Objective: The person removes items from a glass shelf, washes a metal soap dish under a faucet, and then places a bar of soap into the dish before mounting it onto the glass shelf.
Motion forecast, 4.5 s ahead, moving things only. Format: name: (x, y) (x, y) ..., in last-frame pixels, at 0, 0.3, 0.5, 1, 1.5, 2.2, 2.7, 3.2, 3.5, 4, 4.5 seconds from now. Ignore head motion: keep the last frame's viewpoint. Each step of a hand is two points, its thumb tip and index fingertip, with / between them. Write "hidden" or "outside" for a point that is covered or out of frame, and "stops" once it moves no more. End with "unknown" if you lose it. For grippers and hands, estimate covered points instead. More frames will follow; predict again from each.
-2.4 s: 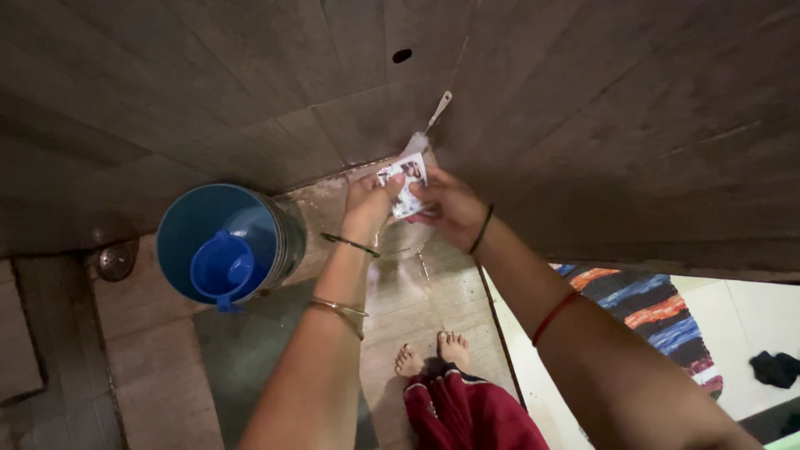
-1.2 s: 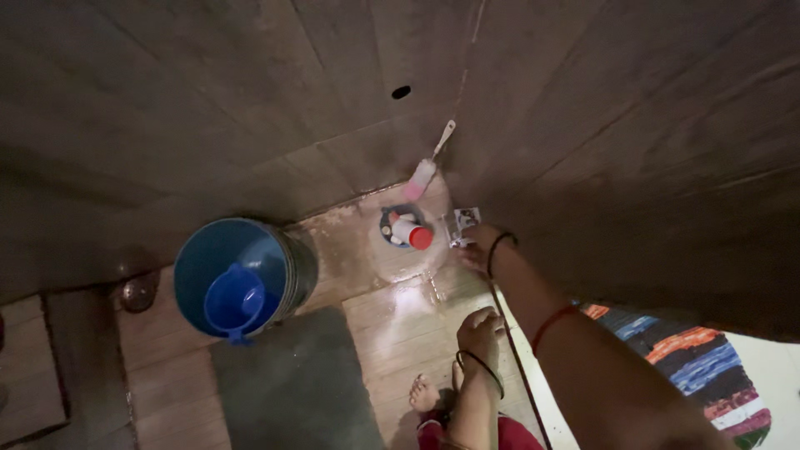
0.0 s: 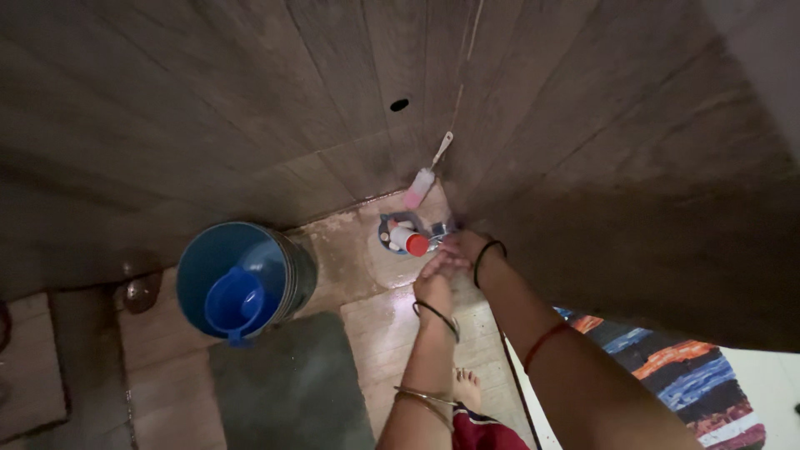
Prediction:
small printed sachet: (439, 234) (423, 263) (423, 263) (423, 263) (423, 263) (423, 263) hidden hidden hidden hidden hidden
left hand: (450, 262)/(450, 250) (426, 239)/(425, 228) (413, 227)/(411, 214) (207, 185)/(226, 158) unknown
right hand: (447, 239)/(441, 243) (443, 230)/(438, 231) (447, 221)/(434, 219) (371, 171)/(348, 164) outside unknown

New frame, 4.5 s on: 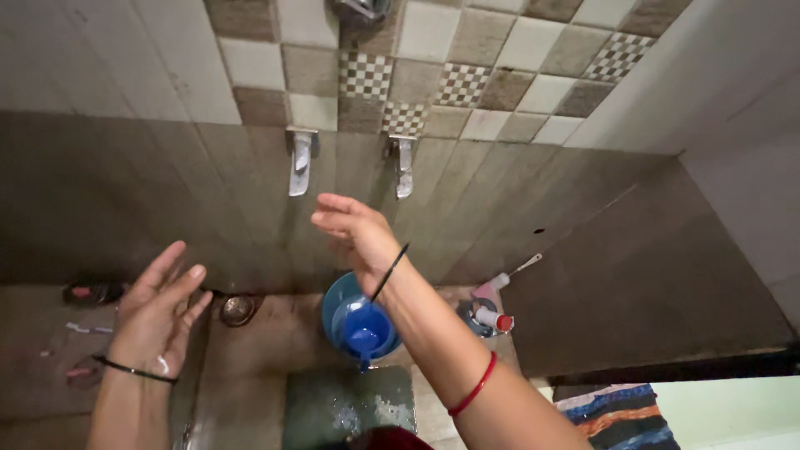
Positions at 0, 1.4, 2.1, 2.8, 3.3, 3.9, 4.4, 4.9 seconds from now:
left hand: (198, 272)/(182, 244) (297, 236)/(279, 205) (187, 298)/(150, 262) (132, 301)/(104, 271) (139, 295)/(114, 267) (135, 293)/(106, 275) (152, 288)/(120, 272) (140, 294)/(112, 287)
right hand: (322, 217)/(320, 198) (382, 221)/(389, 202) (251, 278)/(259, 256) (163, 289)/(175, 268) (149, 281)/(161, 259) (148, 287)/(157, 258) (150, 283)/(156, 253) (139, 290)/(146, 261)

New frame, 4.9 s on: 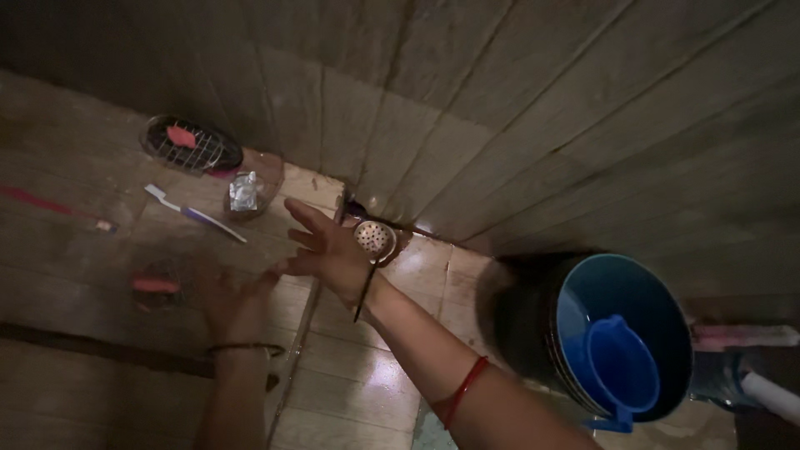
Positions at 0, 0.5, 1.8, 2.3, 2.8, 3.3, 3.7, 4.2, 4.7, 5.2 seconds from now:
oval wire soap dish: (162, 286) (162, 286) (169, 258) (192, 272) (182, 282) (180, 284) (178, 278) (186, 274) (214, 248) (242, 268)
pink rectangular soap bar: (155, 285) (155, 285) (164, 258) (194, 262) (189, 254) (191, 268) (185, 268) (175, 273) (182, 258) (182, 258)
left hand: (273, 267)/(208, 241) (156, 258)/(129, 252) (142, 252)/(164, 258) (160, 259)/(190, 263) (158, 249)/(195, 263) (149, 242)/(173, 246) (143, 251)/(157, 247) (171, 241)/(180, 246) (187, 221)/(197, 222) (243, 256)/(245, 233)
right hand: (288, 268)/(290, 204) (211, 289)/(227, 232) (210, 283)/(206, 262) (215, 295)/(208, 283) (200, 290)/(195, 277) (228, 295)/(217, 290) (227, 289)/(218, 288) (231, 288)/(227, 280) (268, 270)/(263, 267) (296, 284)/(287, 280)

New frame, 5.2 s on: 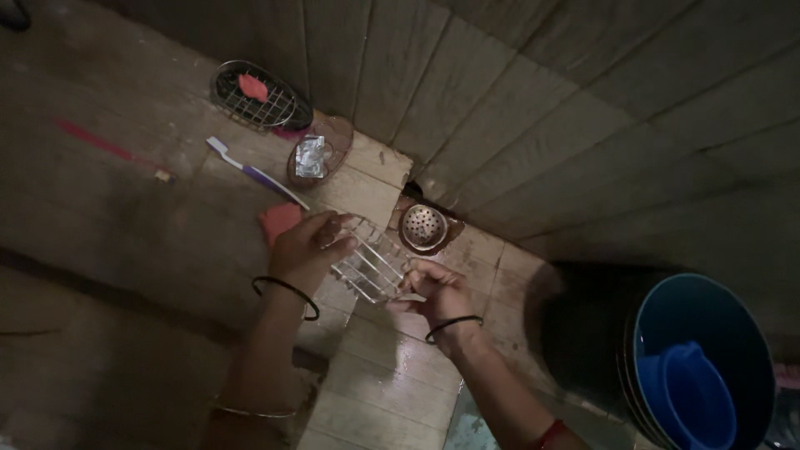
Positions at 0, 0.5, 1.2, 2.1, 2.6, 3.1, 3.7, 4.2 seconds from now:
oval wire soap dish: (369, 260) (429, 274) (720, 291) outside outside outside outside outside
left hand: (356, 244)/(350, 217) (413, 251)/(398, 233) (692, 250)/(653, 229) outside outside outside outside outside
right hand: (414, 272)/(405, 269) (475, 284)/(463, 280) outside/(787, 280) outside unknown

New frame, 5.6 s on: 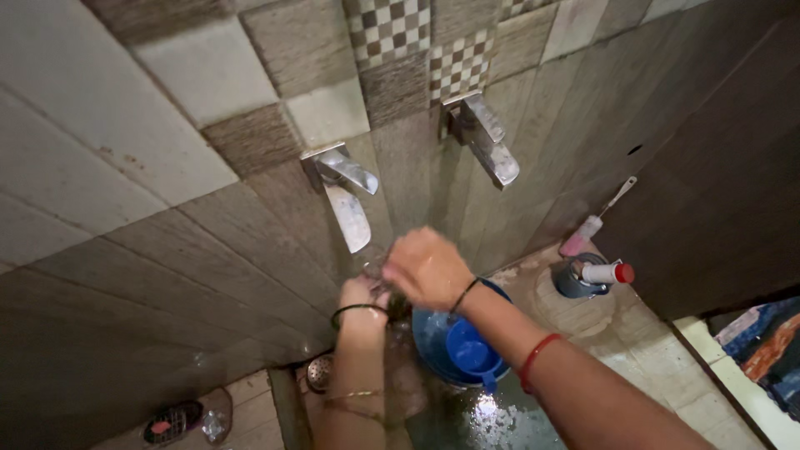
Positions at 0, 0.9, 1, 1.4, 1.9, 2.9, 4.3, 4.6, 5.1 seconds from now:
oval wire soap dish: (381, 283) (380, 255) (388, 250) (370, 259) (367, 260) hidden (361, 267) (374, 273) (388, 278)
left hand: (371, 267)/(375, 263) (350, 265)/(353, 255) (355, 261)/(355, 250) (342, 267)/(350, 262) (345, 246)/(362, 241) (359, 241)/(376, 230) (339, 279)/(344, 270) (352, 252)/(358, 244) (381, 253)/(382, 253)
right hand: (392, 276)/(402, 269) (395, 292)/(370, 269) (380, 289)/(365, 262) (387, 294)/(367, 278) (382, 269)/(369, 249) (364, 264)/(371, 261) (384, 282)/(378, 261) (392, 292)/(376, 272) (391, 213)/(403, 164)

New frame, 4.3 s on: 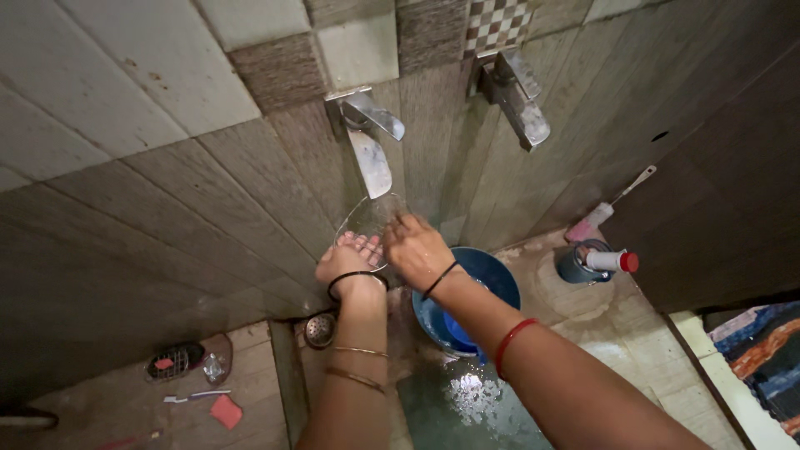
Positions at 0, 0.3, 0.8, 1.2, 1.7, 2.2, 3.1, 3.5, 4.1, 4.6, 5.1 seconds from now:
oval wire soap dish: (371, 229) (384, 236) (398, 243) (412, 214) (381, 225) (337, 285) (332, 301) (292, 315) (266, 311) (238, 334) (208, 360)
chrome faucet lever: (376, 116) (376, 116) (376, 116) (344, 128) (348, 137) (348, 137) (348, 137) (348, 137) (348, 137) hidden hidden
left hand: (348, 240)/(354, 232) (364, 214)/(370, 206) (394, 216)/(395, 217) (362, 195)/(361, 172) (337, 225)/(349, 221) (311, 263)/(317, 273) (285, 293)/(293, 290) (265, 309)/(285, 311) (253, 321)/(250, 307) (226, 351)/(221, 341) (217, 366)/(215, 355)
right hand: (394, 244)/(390, 223) (401, 256)/(386, 234) (411, 170)/(429, 119) (328, 159)/(352, 103) (391, 230)/(403, 201) (348, 291)/(358, 290) (341, 320)/(353, 313) (308, 339)/(312, 328) (315, 329)/(292, 305) (278, 368)/(258, 317) (255, 372)/(240, 331)

